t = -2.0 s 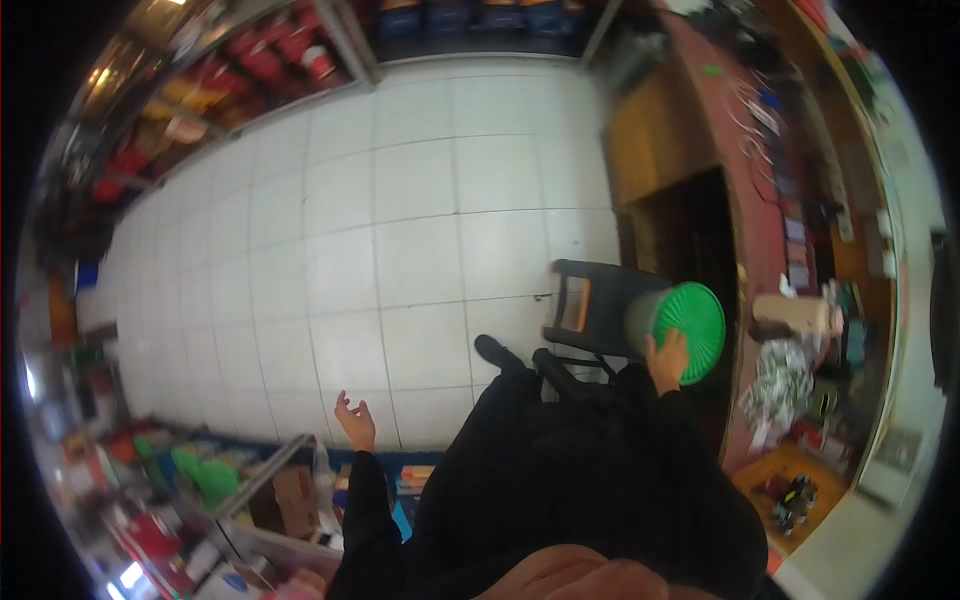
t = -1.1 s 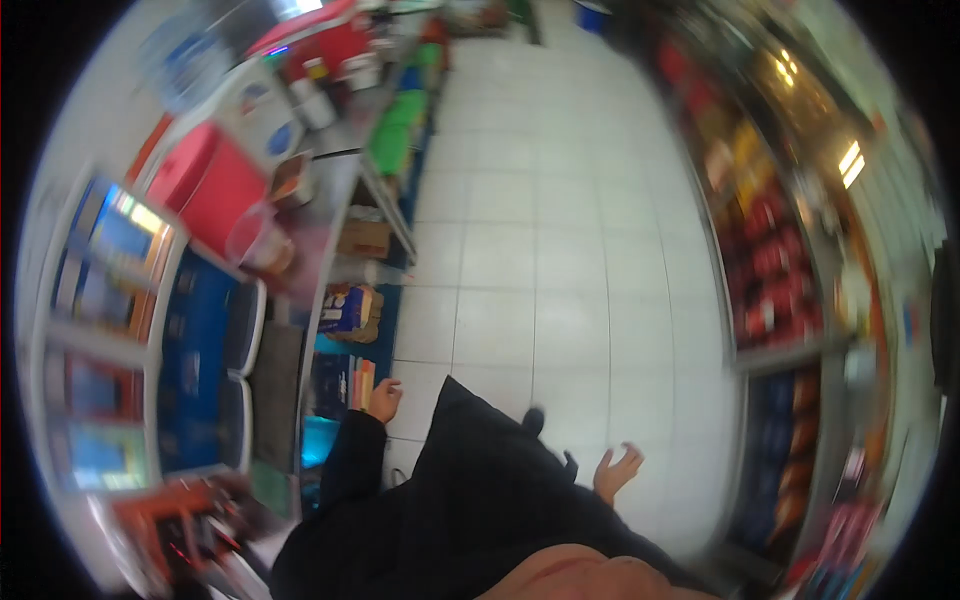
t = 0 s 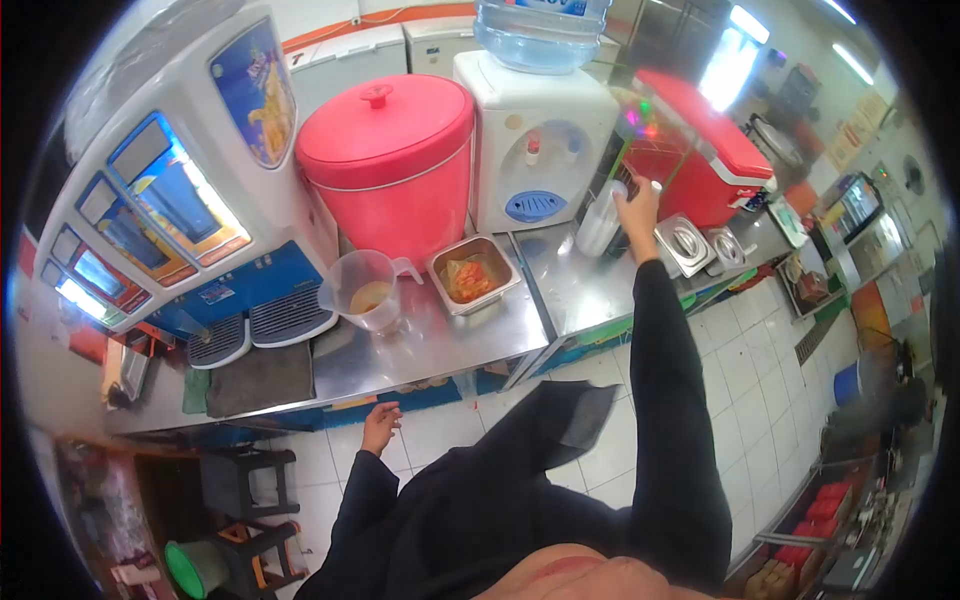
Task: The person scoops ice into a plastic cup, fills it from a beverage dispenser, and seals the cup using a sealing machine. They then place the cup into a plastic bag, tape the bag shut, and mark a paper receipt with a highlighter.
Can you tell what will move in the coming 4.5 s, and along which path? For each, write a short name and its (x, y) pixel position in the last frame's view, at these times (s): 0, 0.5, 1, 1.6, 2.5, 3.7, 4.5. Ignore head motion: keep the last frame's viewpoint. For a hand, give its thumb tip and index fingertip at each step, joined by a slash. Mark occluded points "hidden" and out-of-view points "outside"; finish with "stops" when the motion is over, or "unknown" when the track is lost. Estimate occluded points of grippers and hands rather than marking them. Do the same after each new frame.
clear plastic drink cup: (612, 201) (623, 177) (516, 242) (330, 290) (319, 255) (337, 245) (338, 244)
red ice bucket lid: (384, 126) (384, 126) (384, 126) (376, 125) (370, 93) stops
metal ice scoop: hidden hidden hidden hidden (340, 166) (359, 181) (355, 187)
left hand: (398, 410)/(398, 403) (445, 413)/(442, 412) (535, 259)/(458, 224) (348, 303)/(282, 267) (325, 257)/(299, 207) (341, 237)/(319, 196) (346, 237)/(321, 199)
right hand: (615, 192)/(634, 179) (626, 172)/(631, 154) (564, 241)/(527, 191) (371, 89)/(376, 93) (341, 96)/(337, 93) (370, 181)/(372, 184) (364, 189)/(367, 190)

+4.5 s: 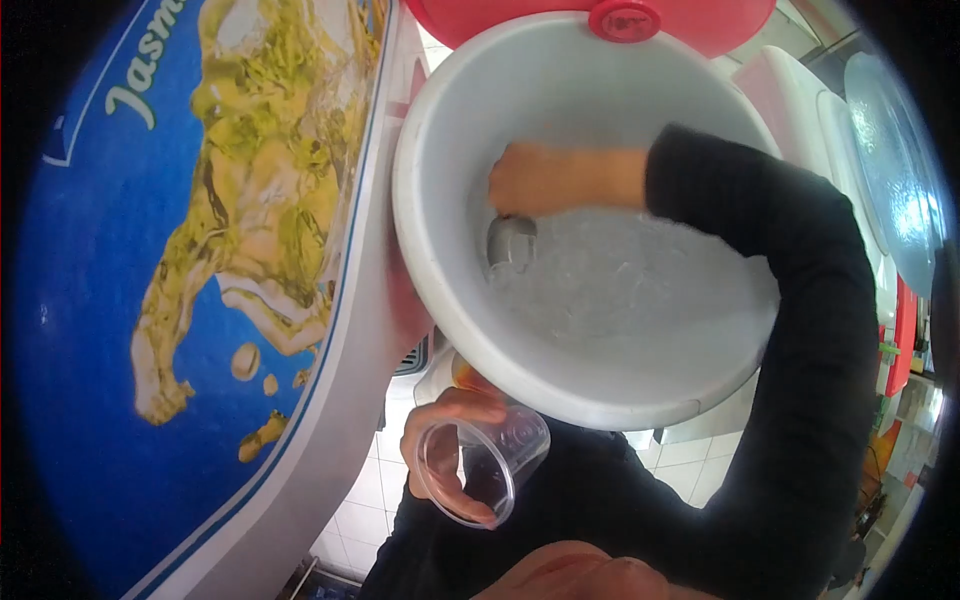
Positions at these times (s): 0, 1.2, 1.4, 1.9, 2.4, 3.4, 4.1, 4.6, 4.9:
clear plastic drink cup: (480, 463) (595, 305) (673, 200) (526, 141) (489, 121) (572, 190) outside outside outside
red ice bucket lid: (593, 18) (593, 18) (593, 18) (593, 18) (593, 18) (593, 18) outside (656, 166) (624, 212)
metal ice scoop: (511, 242) (882, 271) hidden (642, 314) (539, 255) hidden hidden hidden hidden
left hand: (508, 525)/(459, 406) (639, 368)/(516, 144) (720, 300)/(638, 87) (627, 229)/(460, 45) (597, 193)/(428, 39) (647, 284)/(543, 94) outside outside outside
right hand: (520, 211)/(525, 211) (872, 159)/(834, 130) (855, 157)/(806, 106) (667, 276)/(669, 256) (570, 262)/(568, 257) (867, 123)/(836, 55) (631, 22)/outside (746, 57)/(720, 66) (690, 159)/(686, 123)

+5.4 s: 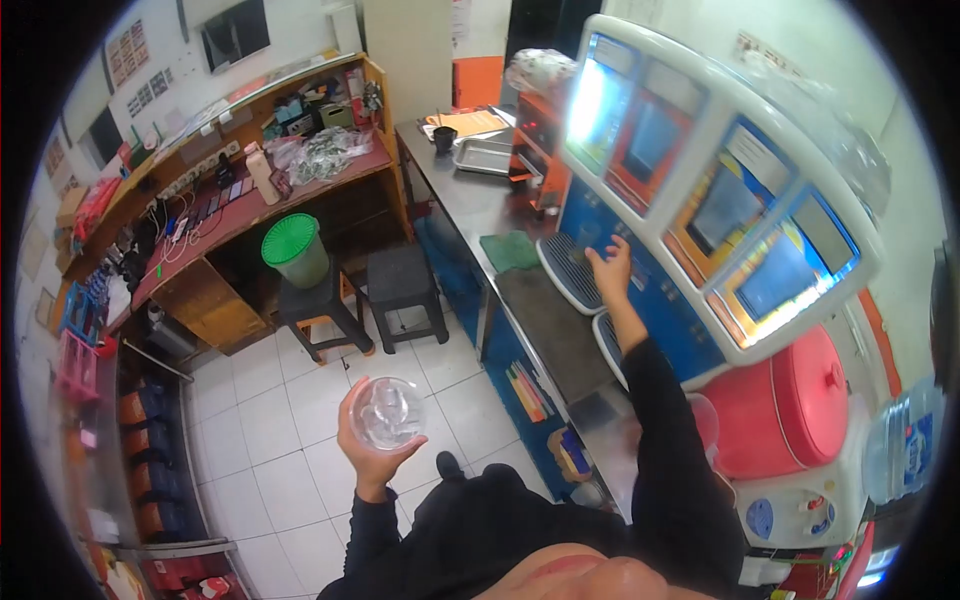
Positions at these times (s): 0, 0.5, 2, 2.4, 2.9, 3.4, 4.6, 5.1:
clear plastic drink cup: (389, 412) (305, 325) (430, 123) (435, 126) (438, 126) hidden (517, 170) (550, 203)
small clear measuring cup: (590, 242) (579, 223) hidden hidden hidden hidden hidden (577, 217)
left hand: (429, 435)/(363, 382) (331, 330)/(289, 309) (432, 130)/(431, 114) (438, 134)/(439, 117) (441, 133)/(440, 117) unknown
right hand: (588, 248)/(612, 238) (565, 223)/(585, 222) (581, 197)/(582, 220) (580, 196)/(580, 219) (581, 200)/(584, 222) (579, 198)/(585, 220) (578, 197)/(585, 219) (573, 222)/(593, 213)

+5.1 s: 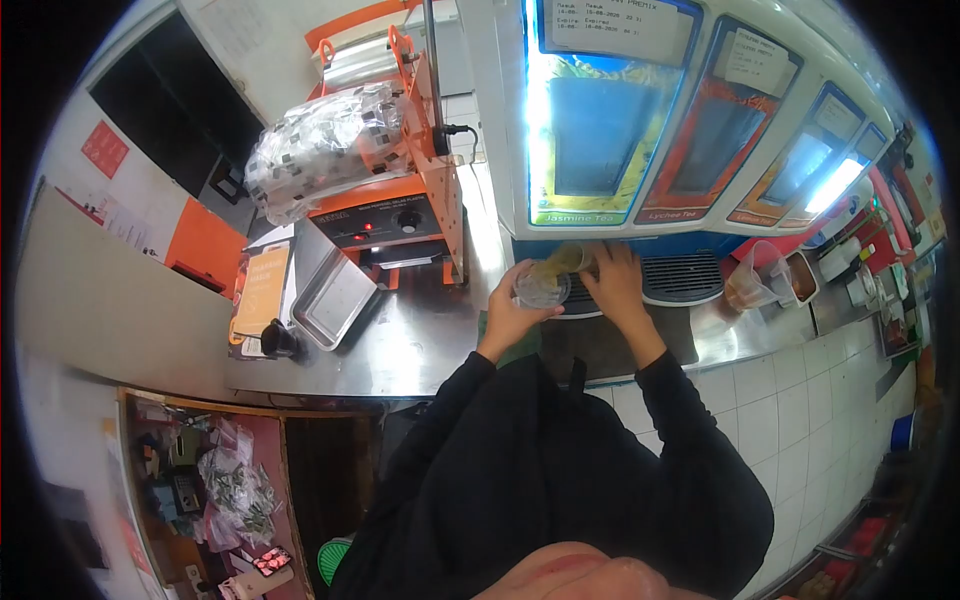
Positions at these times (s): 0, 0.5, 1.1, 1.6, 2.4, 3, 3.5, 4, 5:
clear plastic drink cup: (540, 286) (548, 287) (549, 290) (529, 292) (518, 298) (527, 304) (523, 308) (478, 312) (354, 284)
small clear measuring cup: (569, 261) (581, 266) (574, 276) (570, 252) (563, 268) (557, 281) (558, 267) (577, 263) (577, 263)
sliding metal cup tray of the sealer: (410, 262) (410, 262) (410, 262) (410, 262) (410, 262) (410, 262) (410, 262) (410, 262) (389, 314)
left hand: (560, 309)/(530, 263) (568, 309)/(537, 262) (569, 312)/(539, 267) (550, 313)/(516, 271) (540, 317)/(502, 277) (552, 324)/(515, 284) (543, 326)/(507, 288) (507, 326)/(461, 290) (364, 369)/(398, 333)
right hand: (583, 275)/(593, 243) (598, 274)/(589, 241) (590, 273)/(571, 254) (555, 255)/(574, 253) (547, 244)/(568, 250) (572, 283)/(554, 265) (564, 279)/(560, 253) (578, 280)/(607, 254) (354, 296)/(348, 251)

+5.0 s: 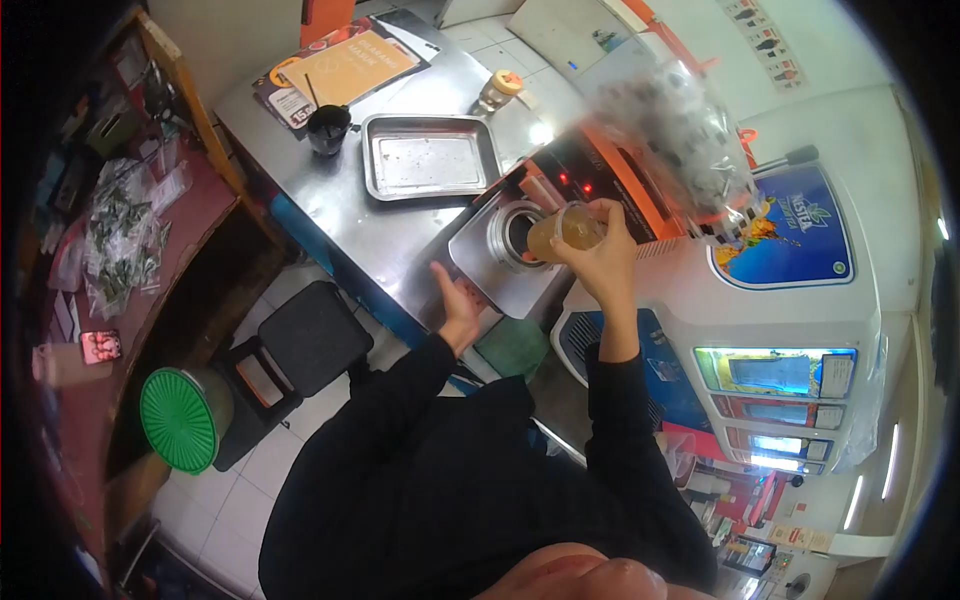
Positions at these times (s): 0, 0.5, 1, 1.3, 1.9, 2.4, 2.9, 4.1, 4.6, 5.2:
clear plastic drink cup: (567, 232) (523, 233) (542, 209) hidden hidden hidden hidden hidden hidden hidden
sliding metal cup tray of the sealer: (502, 252) (502, 250) (522, 224) (525, 226) (529, 225) (530, 222) hidden hidden hidden hidden
left hand: (423, 265)/(478, 267) (394, 287)/(437, 287) (462, 237)/(496, 237) (500, 201)/(528, 204) (493, 209)/(523, 207) (493, 210)/(520, 211) (671, 178)/(726, 163) (670, 160)/(717, 158) (672, 154)/(701, 179) (676, 187)/(725, 181)
right hand: (558, 241)/(594, 206) (506, 250)/(546, 209) (521, 433)/(523, 431) (559, 414)/(551, 412) (814, 164)/(793, 140) (771, 25)/(765, 30) (716, 87)/(714, 93) (752, 89)/(759, 84) (773, 87)/(783, 82) (815, 122)/(808, 135)

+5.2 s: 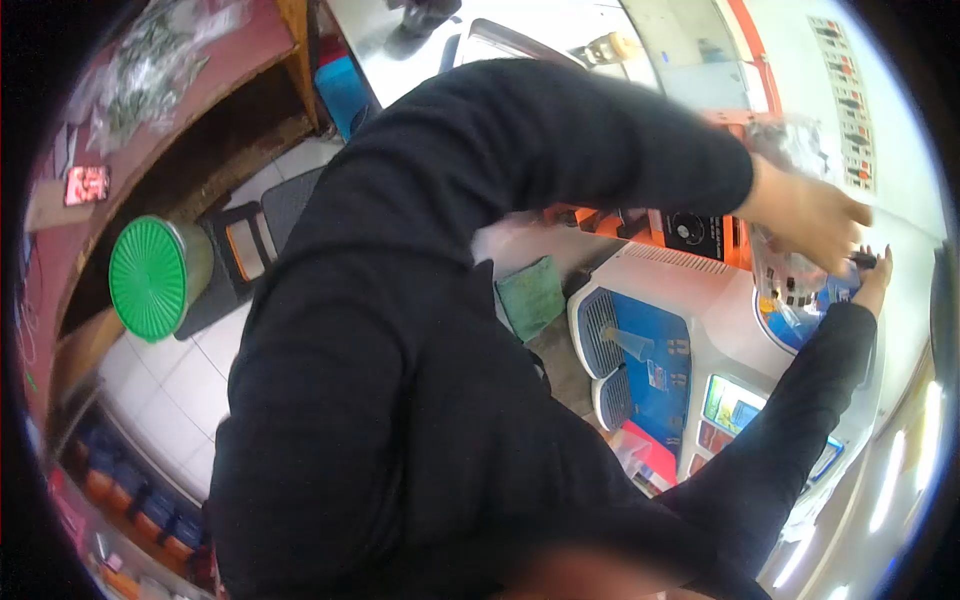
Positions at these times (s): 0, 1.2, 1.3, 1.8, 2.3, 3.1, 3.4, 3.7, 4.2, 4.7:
sealer lever with black grip: (864, 261) (687, 347) (680, 336) (674, 330) (689, 334) (889, 300) hidden hidden hidden hidden
left hand: (782, 236)/(823, 257) (794, 238)/(829, 258) (793, 243)/(830, 266) (811, 248)/(863, 259) (624, 29)/(627, 9) (611, 178)/(592, 176) (592, 141)/(606, 174) (574, 157)/(589, 192) (572, 168)/(576, 192) (601, 158)/(595, 172)
right hand: (884, 242)/(871, 246) (745, 400)/(724, 369) (745, 404)/(725, 371) (743, 405)/(726, 369) (741, 406)/(726, 374) (877, 238)/(874, 283) (900, 267)/(902, 290) (829, 356)/(837, 349) (779, 268)/(815, 273) (768, 201)/(839, 194)

